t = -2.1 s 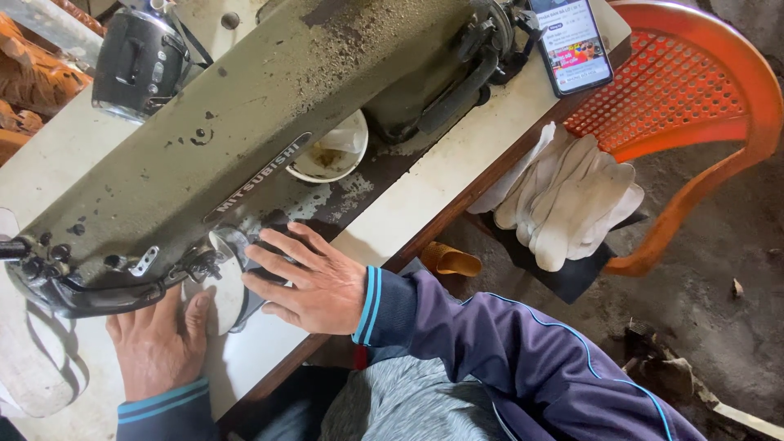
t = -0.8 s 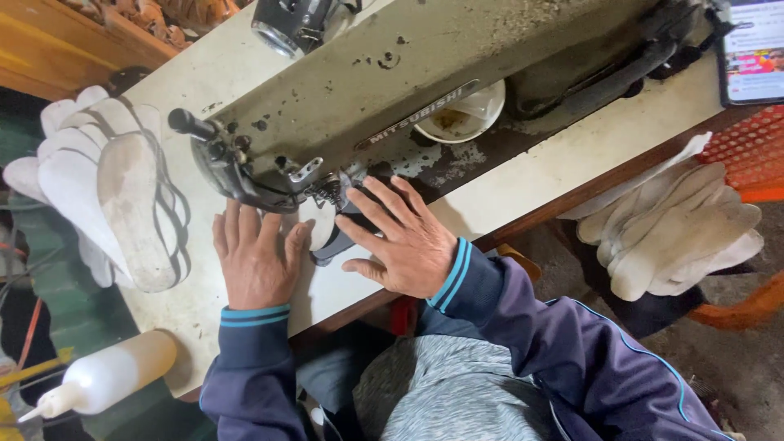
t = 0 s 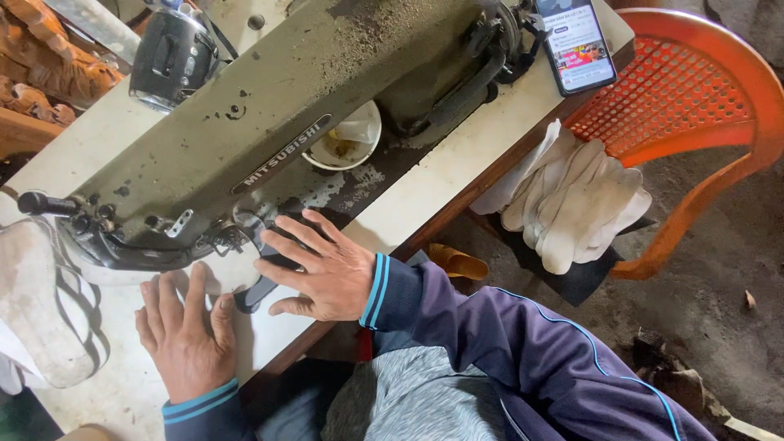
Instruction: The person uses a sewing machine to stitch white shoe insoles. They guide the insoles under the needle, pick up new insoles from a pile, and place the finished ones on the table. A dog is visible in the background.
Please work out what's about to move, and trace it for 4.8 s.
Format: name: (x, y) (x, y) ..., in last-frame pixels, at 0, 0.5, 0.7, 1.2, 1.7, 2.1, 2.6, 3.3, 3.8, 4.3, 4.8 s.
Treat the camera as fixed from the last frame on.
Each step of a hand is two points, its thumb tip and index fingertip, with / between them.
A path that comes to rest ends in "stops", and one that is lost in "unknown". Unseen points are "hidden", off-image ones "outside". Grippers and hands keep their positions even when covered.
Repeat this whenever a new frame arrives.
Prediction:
white shoe insole: (220, 272) (161, 275) (156, 271) (165, 289) (189, 296) (231, 290) (245, 288) (250, 292) (247, 288) (238, 281) (228, 278)
white shoe insole: (590, 214) (590, 214) (590, 214) (590, 214) (590, 214) (590, 214) (590, 214) (557, 210) (556, 230) (466, 243) (267, 347)
left hand: (228, 301)/(198, 270) (225, 300)/(200, 272) (232, 298)/(196, 269) (234, 307)/(191, 286) (236, 320)/(199, 302) (278, 336)/(244, 321) (306, 341)/(267, 320) (328, 356)/(285, 324) (316, 349)/(270, 322) (311, 346)/(257, 313) (289, 354)/(248, 315)
right hand: (270, 315)/(257, 264) (270, 313)/(255, 263) (265, 314)/(252, 266) (265, 311)/(248, 264) (314, 324)/(301, 292) (464, 267)/(468, 241) (542, 228)/(576, 224) (544, 237)/(574, 234) (556, 236)/(586, 226) (490, 273)/(500, 259) (375, 332)/(367, 286)

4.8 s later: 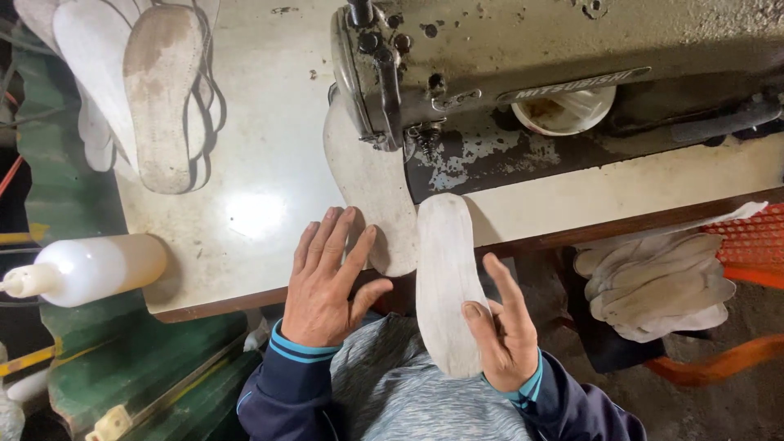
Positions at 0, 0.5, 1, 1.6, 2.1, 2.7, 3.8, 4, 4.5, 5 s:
white shoe insole: (372, 184) (378, 178) (384, 186) (383, 177) (377, 168) (374, 160) (373, 156) (374, 156) (376, 154) (367, 111)
white shoe insole: (450, 284) (514, 306) (658, 356) (671, 392) (614, 401) (554, 424) (468, 380) (461, 366) (473, 345) (470, 297)
left hand: (391, 287)/(374, 229) (382, 251)/(376, 207) (384, 238)/(374, 192) (391, 249)/(377, 202) (385, 242)/(370, 195) (380, 225)/(358, 176) (362, 200)/(362, 165) (362, 191)/(360, 160) (371, 182)/(364, 159) (370, 180)/(365, 155)
right hand: (472, 310)/(496, 265) (492, 357)/(462, 273) (494, 327)/(478, 279) (489, 310)/(474, 282) (484, 293)/(464, 281) (470, 318)/(447, 306) (442, 290)/(412, 268) (444, 282)/(408, 259) (445, 273)/(410, 249) (437, 233)/(413, 220)

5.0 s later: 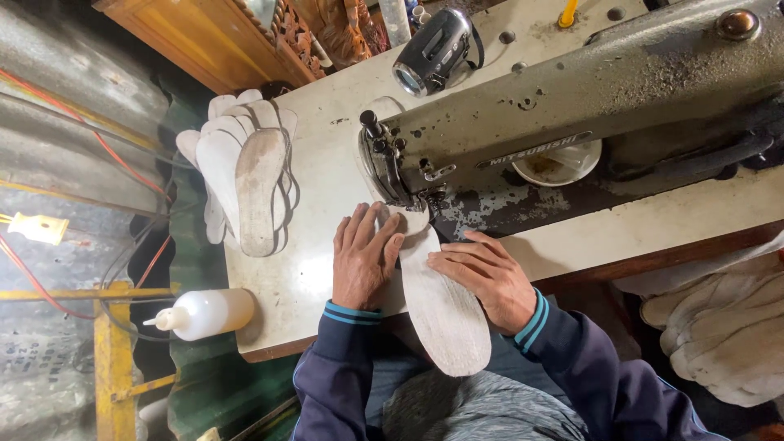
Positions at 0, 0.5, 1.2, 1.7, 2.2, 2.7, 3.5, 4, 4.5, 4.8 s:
white shoe insole: (394, 184) (388, 158) (384, 129) (381, 120) (375, 118) (355, 120) (269, 183) stops
white shoe insole: (440, 300) (432, 282) (426, 275) (424, 276) (418, 278) (415, 271) (423, 255) (418, 245) (417, 241) (420, 238)
left hand: (402, 236)/(398, 217) (402, 229)/(394, 213) (396, 218)/(391, 206) (387, 205)/(382, 186) (373, 207)/(358, 153) (335, 189)/(330, 165) (307, 237)/(295, 217) (412, 271)/(404, 241) (415, 262)/(404, 226) (412, 252)/(402, 219)
right hand: (452, 273)/(433, 264) (448, 264)/(428, 251) (463, 263)/(420, 241) (455, 272)/(420, 248) (464, 305)/(419, 259) (466, 310)/(422, 271) (447, 295)/(428, 267) (425, 304)/(426, 259) (440, 265)/(432, 251) (444, 263)/(438, 249)

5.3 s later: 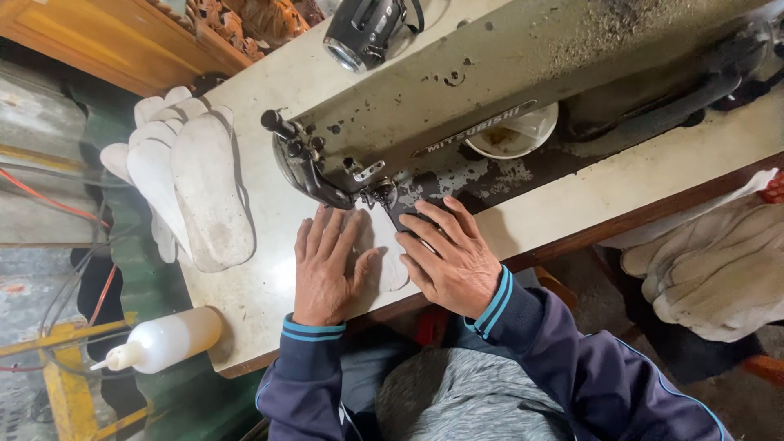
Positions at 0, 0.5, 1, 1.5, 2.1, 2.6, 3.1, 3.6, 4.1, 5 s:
white shoe insole: (380, 230) (381, 227) (379, 223) (374, 221) (372, 218) (369, 218) (367, 215) (367, 213) (364, 209) (309, 198)
left hand: (379, 253)/(360, 215) (376, 246)/(358, 210) (367, 238)/(352, 205) (365, 239)/(353, 204) (364, 237)/(354, 203) (363, 233)/(352, 203) (361, 225)/(349, 194) (357, 221)/(349, 211) (361, 226)/(344, 215) (359, 245)/(333, 212)
right hand: (401, 254)/(399, 239) (398, 259)/(393, 233) (393, 271)/(392, 239) (388, 283)/(389, 243) (381, 272)/(378, 234) (379, 272)/(380, 229) stops

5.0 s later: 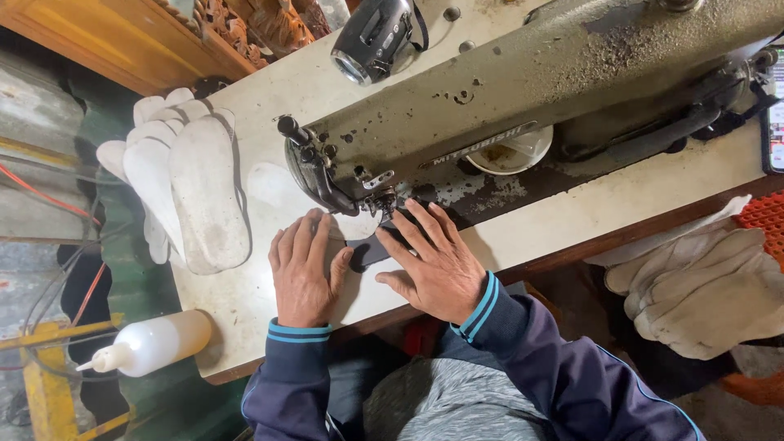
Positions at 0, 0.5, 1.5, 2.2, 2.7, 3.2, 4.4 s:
white shoe insole: (306, 203) (307, 226) (325, 256) (358, 266) (361, 265) (361, 262) (373, 247)
left hand: (353, 251)/(329, 218) (353, 263)/(331, 231) (360, 296)/(334, 260) (384, 325)/(367, 296) (360, 311)/(362, 287) (366, 301)/(363, 255) (382, 278)/(360, 234)
right hand: (375, 277)/(379, 234) (377, 276)/(380, 233) (375, 280)/(379, 233) (381, 268)/(383, 232) (386, 267)/(384, 231) stops

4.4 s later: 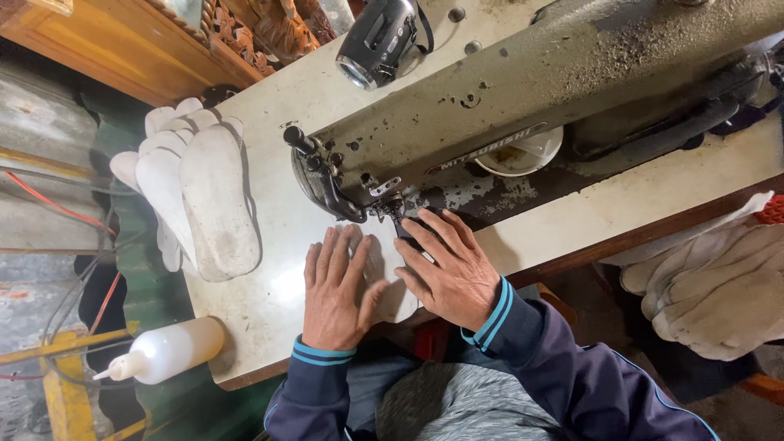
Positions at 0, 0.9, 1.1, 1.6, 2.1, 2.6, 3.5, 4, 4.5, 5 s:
white shoe insole: (382, 252) (383, 243) (384, 241) (379, 239) (383, 238) (382, 233) (375, 231) (375, 229) (371, 224) (368, 221)
left hand: (391, 283)/(369, 239) (370, 261)/(368, 234) (368, 258)/(364, 229) (365, 251)/(362, 224) (370, 253)/(364, 222) (372, 256)/(365, 222) (374, 247)/(361, 213) (372, 244)/(362, 216) (366, 237)/(354, 215) (360, 228)/(347, 208)

